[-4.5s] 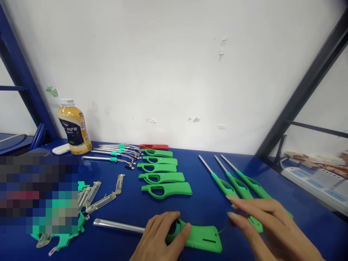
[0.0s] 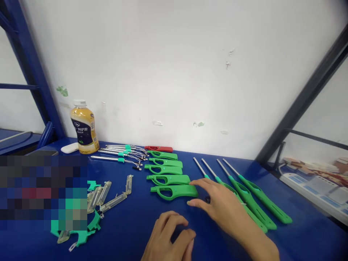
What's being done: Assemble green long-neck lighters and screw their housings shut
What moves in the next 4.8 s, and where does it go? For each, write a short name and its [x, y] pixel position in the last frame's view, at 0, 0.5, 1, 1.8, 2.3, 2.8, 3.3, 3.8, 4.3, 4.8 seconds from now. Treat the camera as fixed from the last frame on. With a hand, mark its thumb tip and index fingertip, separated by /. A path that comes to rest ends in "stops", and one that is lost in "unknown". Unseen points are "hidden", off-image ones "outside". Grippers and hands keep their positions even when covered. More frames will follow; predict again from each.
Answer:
small screwdriver: hidden [203, 204] [273, 234] [224, 216] [199, 206] [204, 212] [207, 227] [216, 248] stops
green housing base half: [175, 193] [169, 205] [177, 206] [177, 208] [176, 215] [183, 230] [181, 245] [181, 249] [178, 247] [177, 247]
green housing cover half: [177, 189] [173, 200] [210, 185] [205, 189] stops
metal neck tube with wires: [116, 159] [116, 159] [116, 159] [117, 159] [118, 158] [131, 186] [131, 251] [127, 244] [128, 246] [125, 246]
right hand: [191, 198]/[189, 183] [188, 204]/[183, 194] [211, 188]/[216, 191] [185, 211]/[179, 197] [187, 217]/[180, 202] [195, 232]/[186, 216] [195, 249]/[186, 232] [190, 251]/[178, 238] stops

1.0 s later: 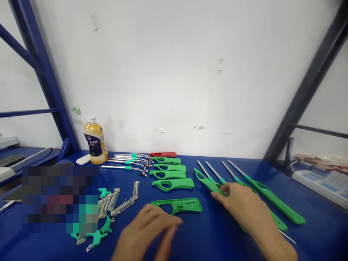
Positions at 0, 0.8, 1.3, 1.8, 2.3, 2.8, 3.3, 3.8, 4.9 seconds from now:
small screwdriver: [283, 234] [230, 216] [204, 208] [209, 214] [212, 228] [223, 249] [223, 249] [224, 250] outside
green housing base half: [178, 206] [179, 208] [178, 214] [184, 227] [183, 240] [183, 244] [181, 243] [180, 243] [180, 238]
green housing cover half: [213, 186] [206, 190] stops
metal neck tube with wires: [124, 167] [125, 166] [126, 166] [137, 189] [141, 249] [137, 244] [138, 245] [136, 245] [135, 244]
right hand: [216, 190]/[222, 193] [191, 213]/[184, 200] [193, 219]/[185, 205] [202, 234]/[192, 218] [202, 250]/[192, 234] [197, 252]/[185, 240] [197, 251]/[185, 242] [196, 253]/[185, 241] outside/[192, 249]

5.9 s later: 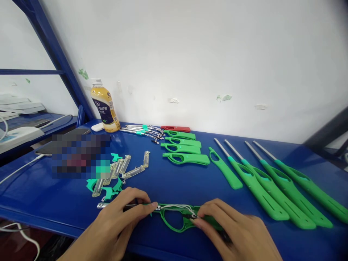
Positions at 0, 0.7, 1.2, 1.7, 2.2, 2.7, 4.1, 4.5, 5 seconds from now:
small screwdriver: [226, 238] [230, 243] [229, 242] [228, 243] [227, 242] [227, 242] [230, 245] stops
metal neck tube with wires: [142, 207] [140, 207] [139, 207] [139, 207] [140, 207] [121, 209] stops
teal plastic trigger: [108, 193] [108, 193] [108, 193] [109, 187] [174, 218] [183, 220] [185, 219] stops
left hand: [136, 208]/[159, 205] [138, 212]/[149, 194] unknown
right hand: [197, 219]/[199, 219] [201, 222]/[197, 223] [203, 223]/[198, 224] [203, 222]/[198, 223] [200, 223]/[197, 223] [200, 223]/[197, 223] [203, 223]/[198, 225] stops

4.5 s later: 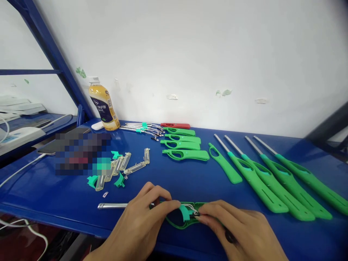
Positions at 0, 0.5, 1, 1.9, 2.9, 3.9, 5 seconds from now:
small screwdriver: [230, 237] [229, 236] [228, 235] hidden [221, 237] [223, 239] [276, 227]
metal neck tube with wires: [122, 206] [121, 206] [121, 206] [122, 207] [120, 211] [123, 207] [140, 207]
left hand: [162, 201]/[181, 202] [161, 201]/[181, 203] [160, 202]/[181, 205] [173, 211]/[183, 211] [178, 216]/[183, 212] [179, 212]/[185, 209] [104, 178]/[104, 174]
right hand: [203, 216]/[198, 218] [204, 215]/[199, 217] [203, 216]/[199, 218] [200, 225]/[198, 227] [196, 215]/[194, 217] [200, 218]/[195, 220] [204, 215]/[203, 210]

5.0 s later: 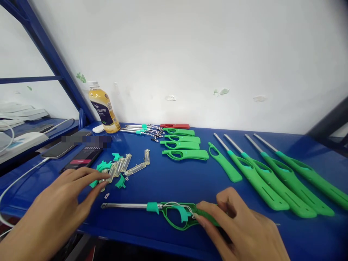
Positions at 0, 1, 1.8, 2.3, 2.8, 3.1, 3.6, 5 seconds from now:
small screwdriver: [275, 224] [265, 207] [265, 207] [234, 181] [206, 177] [208, 176] [209, 177] [195, 196]
green housing base half: [194, 215] [196, 215] [195, 215] [178, 215] stops
clear plastic fuel tank: [136, 168] [137, 168] [158, 184] [158, 184] [156, 184] [160, 183] [161, 184] [165, 168]
left hand: [105, 179]/[105, 176] [137, 167]/[133, 167] [126, 156]/[128, 155] [110, 147]/[115, 148] [125, 168]/[128, 173] [123, 174]/[129, 178] [126, 174]/[127, 180] [138, 155]/[147, 161]
right hand: [204, 214]/[203, 209] [212, 213]/[206, 206] [212, 210]/[205, 202] [182, 184]/[180, 186] [165, 185]/[155, 179] [174, 184]/[158, 175] [174, 184]/[163, 183] [169, 179]/[156, 164]

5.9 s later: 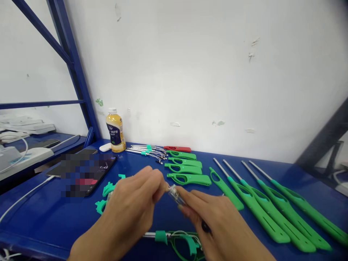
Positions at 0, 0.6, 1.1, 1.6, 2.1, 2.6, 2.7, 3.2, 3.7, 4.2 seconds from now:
small screwdriver: [207, 226] [231, 218] [245, 214] [243, 221] [240, 223] [228, 240] [231, 236] [233, 240] stops
green housing base half: [195, 245] [207, 246] [202, 249] [195, 243] [194, 241] [202, 239] [203, 238] [206, 239] stops
metal neck tube with wires: [151, 235] [135, 233] [120, 232] [119, 233] [121, 228] [132, 226] [133, 226] [137, 225] stops
clear plastic fuel tank: [177, 196] [216, 197] [201, 225] [200, 246] [203, 244] [213, 226] [216, 222] stops
left hand: [152, 183]/[155, 200] [176, 232]/[185, 236] [169, 232]/[178, 241] [163, 229]/[173, 240] [174, 226]/[180, 232] [187, 220]/[194, 231] [187, 220]/[195, 231] [193, 222]/[199, 234] [193, 222]/[198, 236] [192, 224]/[199, 240]
right hand: [185, 207]/[169, 195] [211, 208]/[214, 210] [205, 233]/[206, 239] [213, 229]/[200, 236] [215, 233]/[196, 229] [206, 225]/[201, 212] [206, 221]/[206, 207] [213, 218]/[216, 229] [212, 219]/[215, 230] [211, 221]/[218, 236]

